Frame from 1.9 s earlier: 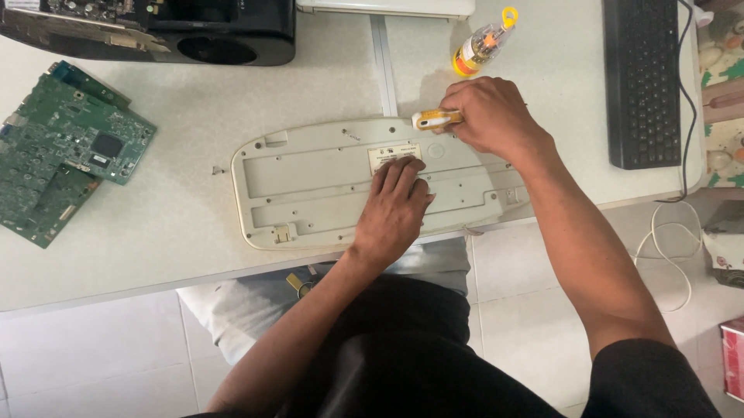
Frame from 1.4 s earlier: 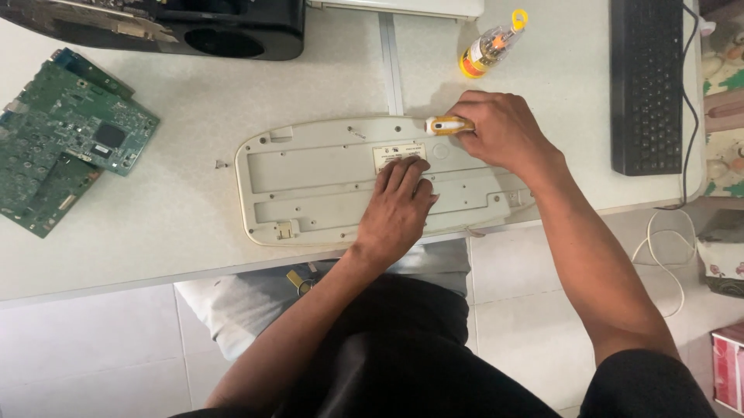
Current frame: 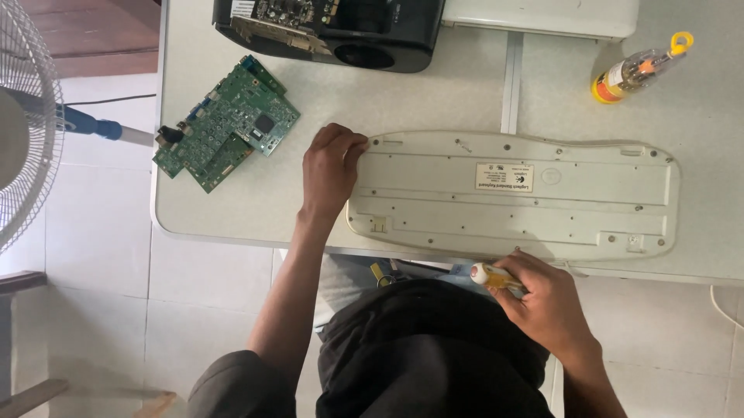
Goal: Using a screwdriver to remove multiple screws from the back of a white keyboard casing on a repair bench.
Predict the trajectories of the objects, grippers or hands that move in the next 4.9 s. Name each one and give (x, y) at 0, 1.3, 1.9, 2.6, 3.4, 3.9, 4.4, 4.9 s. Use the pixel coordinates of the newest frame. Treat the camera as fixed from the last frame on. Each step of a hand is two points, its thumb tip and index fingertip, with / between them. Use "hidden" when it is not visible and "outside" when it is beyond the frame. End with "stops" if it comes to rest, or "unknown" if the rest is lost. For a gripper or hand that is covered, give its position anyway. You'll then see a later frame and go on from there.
left hand: (361, 142)/(365, 141) (356, 146)/(356, 150) (359, 148)/(364, 144) (359, 149)/(361, 150) (358, 146)/(358, 149) (318, 161)/(327, 152) (323, 159)/(329, 157) (315, 164)/(326, 157)
right hand: (487, 282)/(492, 274) (487, 282)/(495, 275) (485, 283)/(496, 276) (484, 287)/(495, 279) (489, 285)/(496, 279) (491, 284)/(500, 281) (483, 284)/(498, 285) (481, 291)/(498, 291)

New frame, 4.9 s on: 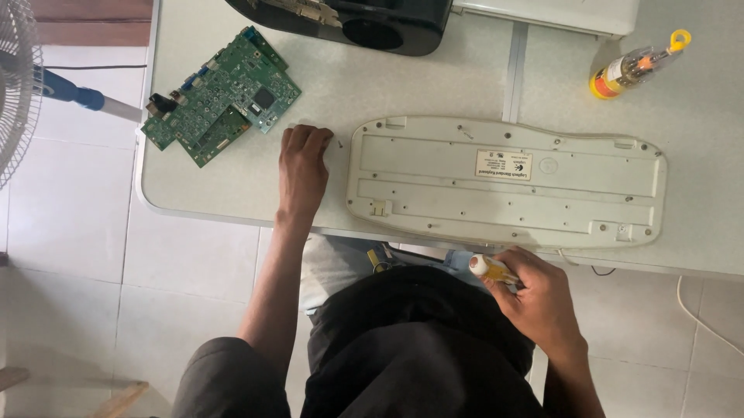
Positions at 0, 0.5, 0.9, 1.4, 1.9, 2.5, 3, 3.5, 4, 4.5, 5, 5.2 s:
yellow and white screwdriver: (495, 269) (501, 286) (485, 309) (495, 252) (483, 184) (464, 182) (449, 187) (462, 183) (463, 184) (434, 298) (526, 279) (536, 290)
left hand: (315, 144)/(328, 137) (368, 201)/(389, 193) (455, 258)/(462, 247) (458, 252)/(456, 236) (457, 238)/(464, 227) (445, 229)/(462, 218) (450, 229)/(462, 219) (457, 235)/(464, 220) (332, 153)/(331, 142) (339, 141)/(338, 144) (480, 259)/(483, 246) (485, 263)/(484, 243)
right hand: (480, 274)/(495, 275) (464, 276)/(479, 274) (454, 288)/(463, 266) (479, 231)/(478, 225) (468, 186)/(473, 183) (466, 185)/(462, 182) (466, 191)/(463, 187) (459, 191)/(455, 177) (466, 194)/(471, 187) (432, 303)/(436, 293) (482, 255)/(488, 244) (495, 267)/(500, 257)

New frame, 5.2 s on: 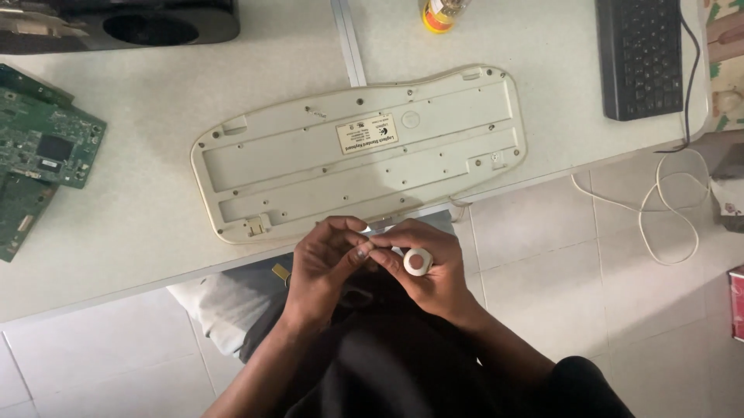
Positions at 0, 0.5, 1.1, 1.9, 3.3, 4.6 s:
yellow and white screwdriver: (416, 261) (539, 158) (455, 144) (402, 150) (491, 121) (432, 133)
left hand: (369, 248)/(364, 226) (400, 254)/(401, 240) (394, 217)/(390, 167) (389, 208)/(387, 170) (401, 153)/(398, 148) (401, 153)/(398, 150)
right hand: (372, 253)/(374, 240) (497, 153)/(502, 154) (432, 148)/(437, 145) (413, 155)/(404, 146) (564, 112)/(494, 125) (407, 139)/(423, 112)

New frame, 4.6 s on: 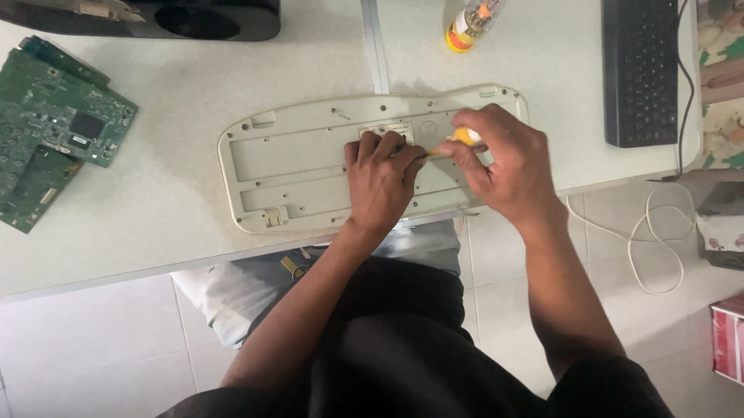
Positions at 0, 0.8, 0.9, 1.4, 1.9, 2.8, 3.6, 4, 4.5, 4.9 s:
yellow and white screwdriver: (460, 140) (469, 138) (467, 138) (459, 140) (457, 141) (467, 140) (457, 137) (459, 135) (399, 110) (217, 93)
left hand: (421, 160)/(419, 156) (416, 162)/(419, 153) (416, 161)/(419, 153) (419, 164)/(417, 153) (418, 165)/(417, 154) (417, 166)/(416, 154) (418, 165)/(416, 154) (418, 168)/(415, 153) (226, 151)/(205, 134) (226, 142)/(217, 121)
right hand: (437, 143)/(454, 120) (450, 140)/(501, 129) (459, 144)/(474, 124) (432, 148)/(484, 127) (450, 156)/(464, 125) (448, 139)/(489, 127) (445, 145)/(461, 124) (436, 135)/(470, 127) (416, 91)/(424, 91) (204, 80)/(225, 47)

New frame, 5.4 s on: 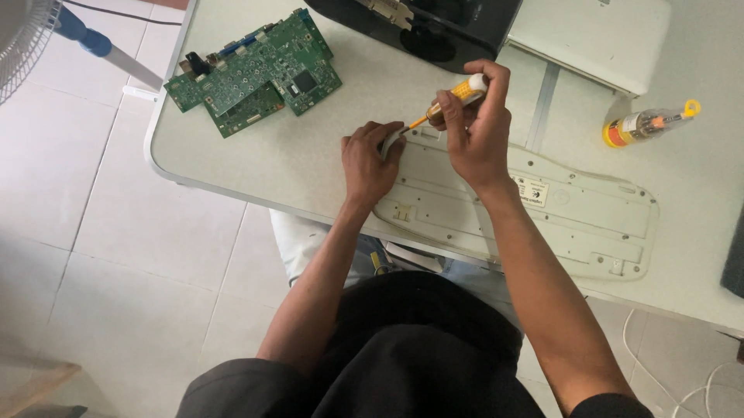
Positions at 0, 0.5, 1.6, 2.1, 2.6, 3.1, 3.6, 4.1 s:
yellow and white screwdriver: (451, 100) (449, 99) (419, 105) (414, 98) (407, 107) (405, 105) (415, 103) (414, 104)
left hand: (400, 140)/(403, 124) (400, 141)/(402, 124) (400, 142)/(402, 124) (399, 143)/(401, 129) (399, 142)/(385, 126) stops
right hand: (443, 93)/(464, 75) (438, 94)/(458, 74) (383, 110)/(429, 99) (397, 101)/(420, 84) (370, 110)/(419, 89) (394, 102)/(394, 84) (388, 102)/(440, 90) (379, 110)/(446, 90)

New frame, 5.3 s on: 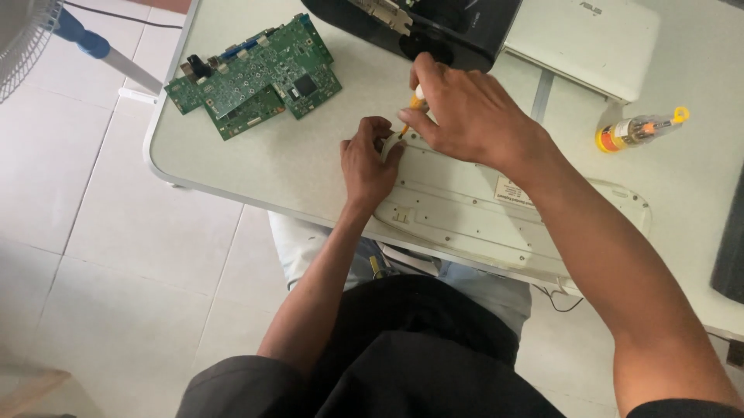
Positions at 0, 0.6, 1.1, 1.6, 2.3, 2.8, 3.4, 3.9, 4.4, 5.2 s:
yellow and white screwdriver: (415, 107) (412, 105) (477, 88) (556, 136) (564, 138) (558, 144) (554, 142) (551, 141) (522, 124) (526, 124)
left hand: (400, 146)/(386, 128) (399, 145)/(386, 127) (403, 145)/(389, 129) (391, 179)/(385, 161) (457, 183)/(453, 166) (485, 157)/(492, 149) (486, 156)/(492, 149) (487, 155)/(493, 148) (487, 157)/(488, 137) (492, 163)/(487, 134)
right hand: (404, 112)/(424, 91) (391, 97)/(428, 86) (461, 67)/(487, 81) (572, 110)/(581, 127) (579, 114)/(590, 129) (572, 121)/(581, 136) (564, 119)/(575, 134) (555, 122)/(567, 136) (490, 133)/(558, 114) (522, 133)/(540, 113)

